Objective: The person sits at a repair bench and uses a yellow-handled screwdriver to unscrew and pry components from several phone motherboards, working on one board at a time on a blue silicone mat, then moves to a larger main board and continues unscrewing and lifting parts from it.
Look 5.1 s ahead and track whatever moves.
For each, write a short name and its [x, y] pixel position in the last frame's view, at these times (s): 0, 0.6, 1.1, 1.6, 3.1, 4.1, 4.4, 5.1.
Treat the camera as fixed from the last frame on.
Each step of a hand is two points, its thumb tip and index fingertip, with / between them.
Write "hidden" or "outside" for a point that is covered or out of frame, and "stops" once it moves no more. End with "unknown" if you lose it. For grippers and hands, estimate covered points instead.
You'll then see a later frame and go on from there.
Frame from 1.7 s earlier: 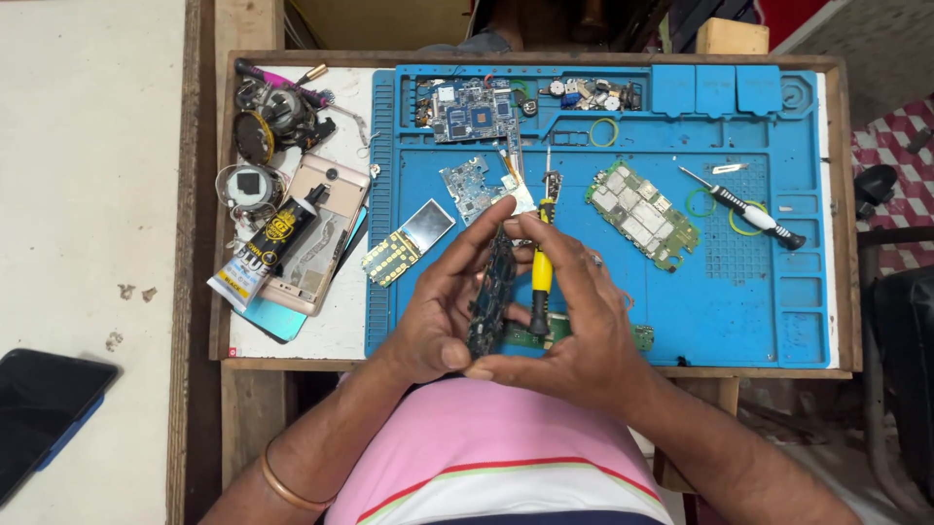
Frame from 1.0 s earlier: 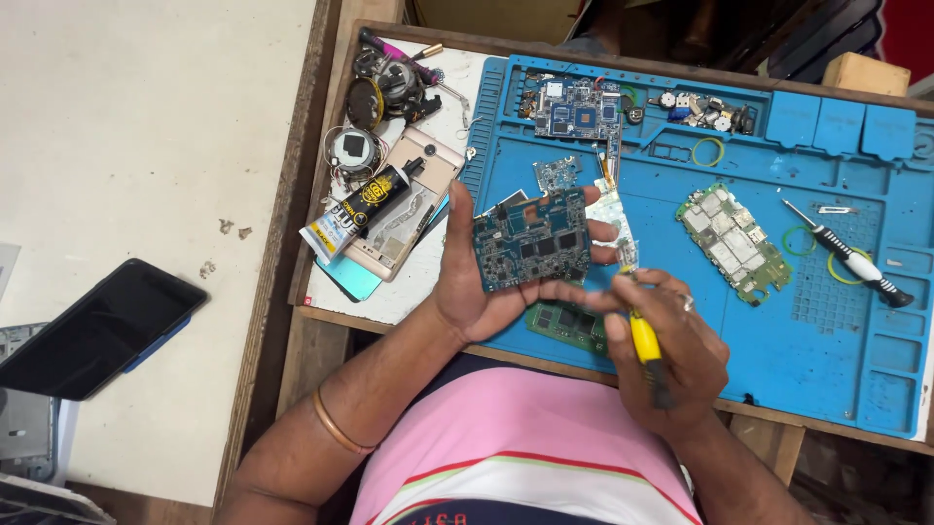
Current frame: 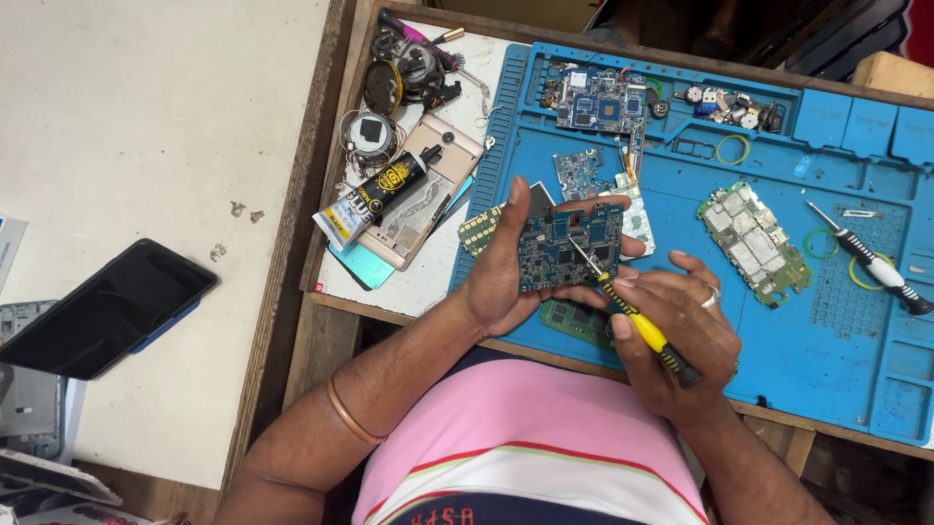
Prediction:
dark blue circuit board: [569, 248] [569, 248] [570, 248] [569, 248] [628, 248] [619, 258] [616, 261] [615, 266]
yellow-handled screwdriver: [639, 321] [631, 328] [633, 324] [655, 317] [726, 254] [718, 258] stops
left hand: [505, 184]/[624, 201] [508, 185]/[620, 203] [505, 183]/[623, 203] [506, 182]/[620, 200] [593, 291]/[610, 183] [609, 313]/[613, 199] [612, 321]/[616, 207] [608, 325]/[609, 218]
right hand: [614, 314]/[620, 287] [611, 325]/[614, 297] [611, 318]/[616, 291] [631, 309]/[632, 281] [638, 302]/[715, 219] [637, 314]/[707, 225] stops

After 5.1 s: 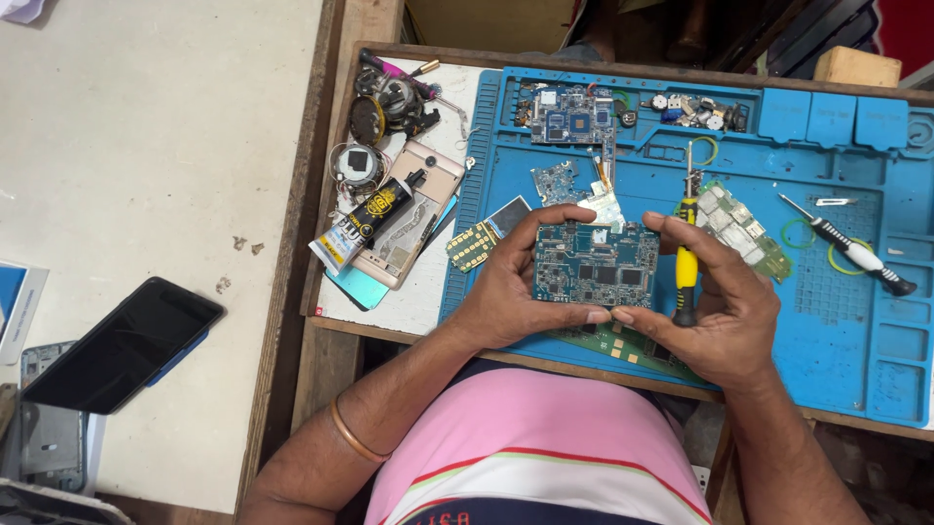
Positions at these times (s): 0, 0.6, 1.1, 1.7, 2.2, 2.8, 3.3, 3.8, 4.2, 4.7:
dark blue circuit board: [595, 265] [595, 248] [577, 274] [573, 279] [555, 284] [570, 283] [556, 293] [553, 290] [548, 292] [547, 296]
yellow-handled screwdriver: [686, 254] [680, 244] [654, 268] [638, 276] [610, 279] [621, 250] [607, 283] [612, 285] [607, 287] [605, 288]
blue and white product box: [17, 303] [17, 303] [17, 303] [432, 168] outside outside outside outside outside outside
left hand: [593, 322]/[586, 221] [410, 146]/[376, 54] [129, 104]/[18, 55] [247, 42]/outside [895, 109]/outside outside outside outside outside outside
right hand: [622, 316]/[672, 222] [617, 298]/[655, 216] [595, 323]/[636, 237] [584, 333]/[623, 244] [570, 333]/[601, 255] [572, 345]/[567, 266] [572, 327]/[580, 247] [571, 339]/[596, 262] [569, 341]/[590, 255] [563, 346]/[587, 260]

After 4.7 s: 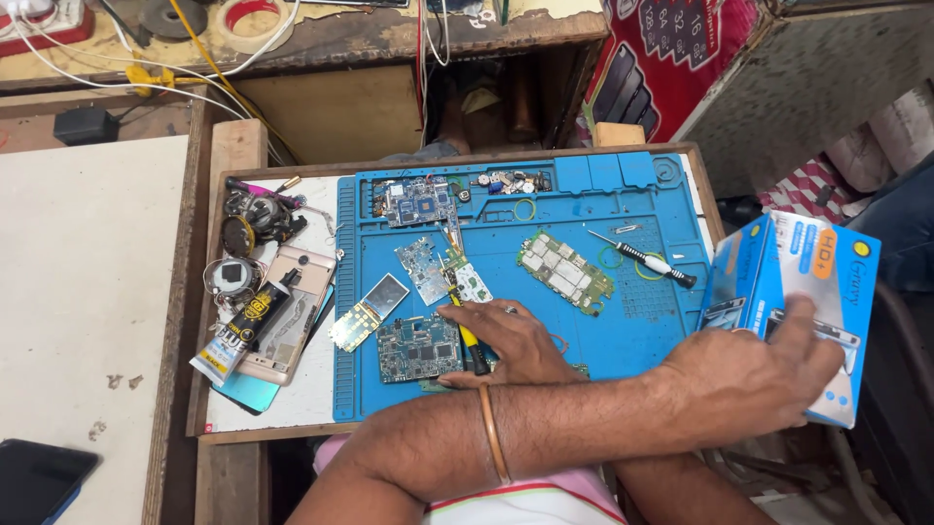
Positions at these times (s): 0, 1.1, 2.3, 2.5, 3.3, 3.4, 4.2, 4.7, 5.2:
dark blue circuit board: [419, 349] [456, 295] [457, 288] [455, 287] [456, 285] [456, 284] [448, 280] stops
yellow-handled screwdriver: [466, 330] [521, 286] [532, 270] [538, 291] [531, 320] [527, 321] [512, 338] stops
blue and white product box: [795, 309] [803, 253] hidden hidden hidden hidden hidden hidden hidden
left hand: [799, 377]/[796, 347] [774, 430]/[809, 341] [462, 335]/[432, 252] [462, 329]/[429, 249] [465, 328]/[430, 249] [465, 328]/[430, 250] [458, 321]/[421, 251] stops
right hand: [444, 390]/[444, 309] [474, 341]/[500, 261] [495, 317]/[515, 242] [516, 302]/[522, 263] [515, 320]/[510, 295] [510, 321]/[504, 297] [500, 333]/[492, 312] stops

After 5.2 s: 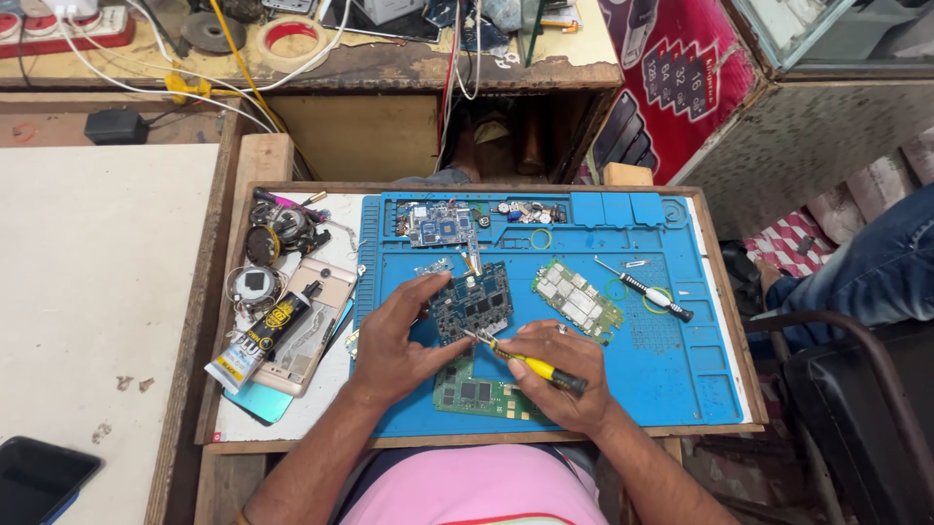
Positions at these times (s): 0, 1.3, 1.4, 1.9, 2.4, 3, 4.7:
dark blue circuit board: [471, 303] [480, 310] [480, 311] [472, 302] [457, 290] stops
yellow-handled screwdriver: [531, 363] [529, 365] [526, 355] [526, 375] [547, 343] [555, 332] [579, 318]
left hand: [475, 344]/[447, 273] [480, 350]/[457, 280] [482, 351]/[458, 280] [477, 345]/[449, 274] [469, 332]/[427, 261] stops
right hand: [514, 362]/[505, 341] [517, 365]/[506, 340] [515, 364]/[506, 337] [513, 373]/[501, 348] [537, 344]/[527, 321] [543, 331]/[537, 311] [574, 318]/[560, 301]

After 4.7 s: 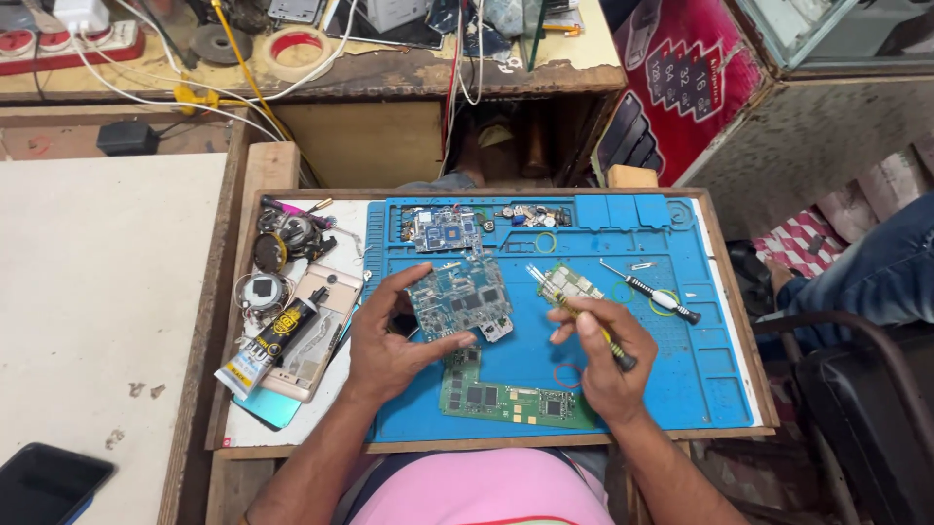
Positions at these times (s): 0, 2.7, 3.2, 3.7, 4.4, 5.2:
dark blue circuit board: [458, 298] [497, 329] [502, 327] [515, 316] [511, 322] [512, 312]
yellow-handled screwdriver: [587, 321] [557, 334] [562, 333] [575, 325] [570, 324] [571, 317]
right hand: [581, 321]/[567, 304] [535, 325]/[513, 338] [541, 326]/[523, 343] [555, 315]/[533, 327] [547, 316]/[543, 345] [551, 312]/[539, 326]

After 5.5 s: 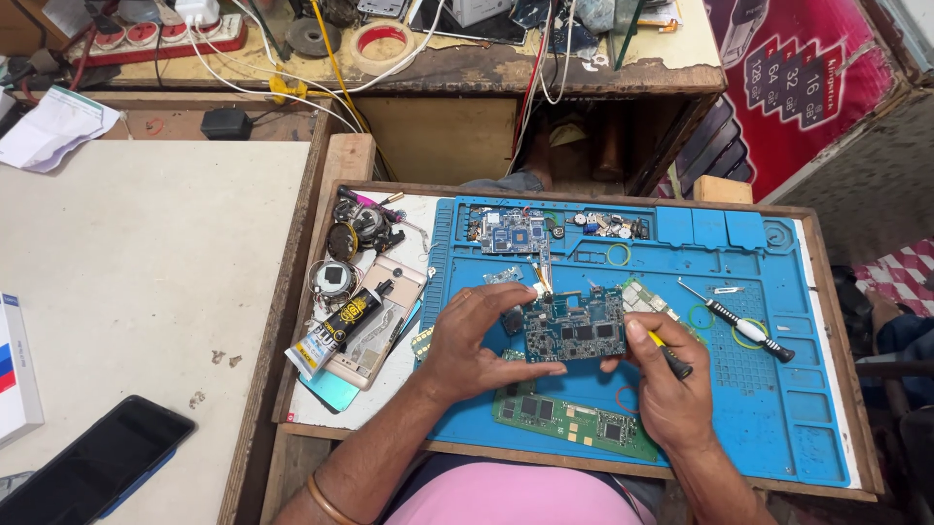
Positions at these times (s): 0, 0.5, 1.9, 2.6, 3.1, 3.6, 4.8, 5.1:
dark blue circuit board: [574, 325] [567, 330] [543, 302] [545, 303] [540, 297] [541, 297] [537, 298] [543, 303]
yellow-handled screwdriver: [651, 335] [645, 343] [656, 378] [636, 381] [655, 379] [655, 373] stops
left hand: [556, 378]/[531, 296] [555, 383]/[533, 294] [541, 352]/[509, 277] [541, 349]/[510, 275] [540, 346]/[504, 272] [539, 348]/[507, 275] [539, 347]/[503, 273] [540, 353]/[510, 279]
right hand: [634, 330]/[614, 328] [627, 337]/[610, 336] [653, 369]/[634, 345] [622, 369]/[612, 348] [644, 363]/[629, 347] stops

